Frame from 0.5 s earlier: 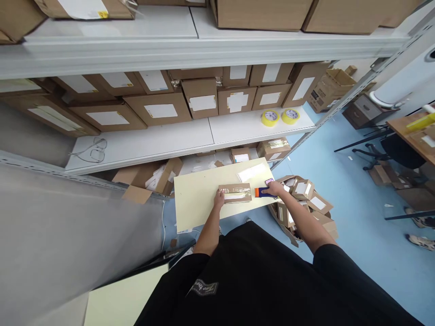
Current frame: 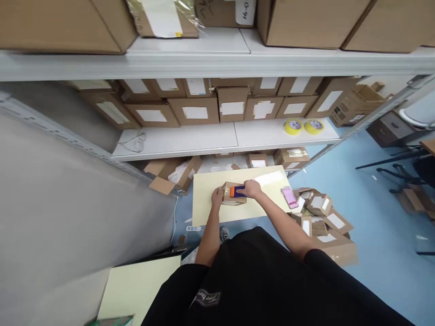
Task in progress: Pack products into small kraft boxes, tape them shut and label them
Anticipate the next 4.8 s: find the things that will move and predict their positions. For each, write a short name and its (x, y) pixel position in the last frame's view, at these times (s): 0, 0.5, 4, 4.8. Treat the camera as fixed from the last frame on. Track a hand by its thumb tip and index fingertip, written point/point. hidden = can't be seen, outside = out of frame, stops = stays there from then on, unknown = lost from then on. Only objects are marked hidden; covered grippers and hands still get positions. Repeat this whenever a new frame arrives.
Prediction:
small kraft box: (234, 195) (236, 195) (238, 178) (238, 178)
orange and blue tape dispenser: (239, 191) (239, 191) (271, 197) (271, 197)
left hand: (220, 187)/(222, 188) (227, 187)/(230, 187) (256, 184)/(259, 179) (272, 172)/(267, 173)

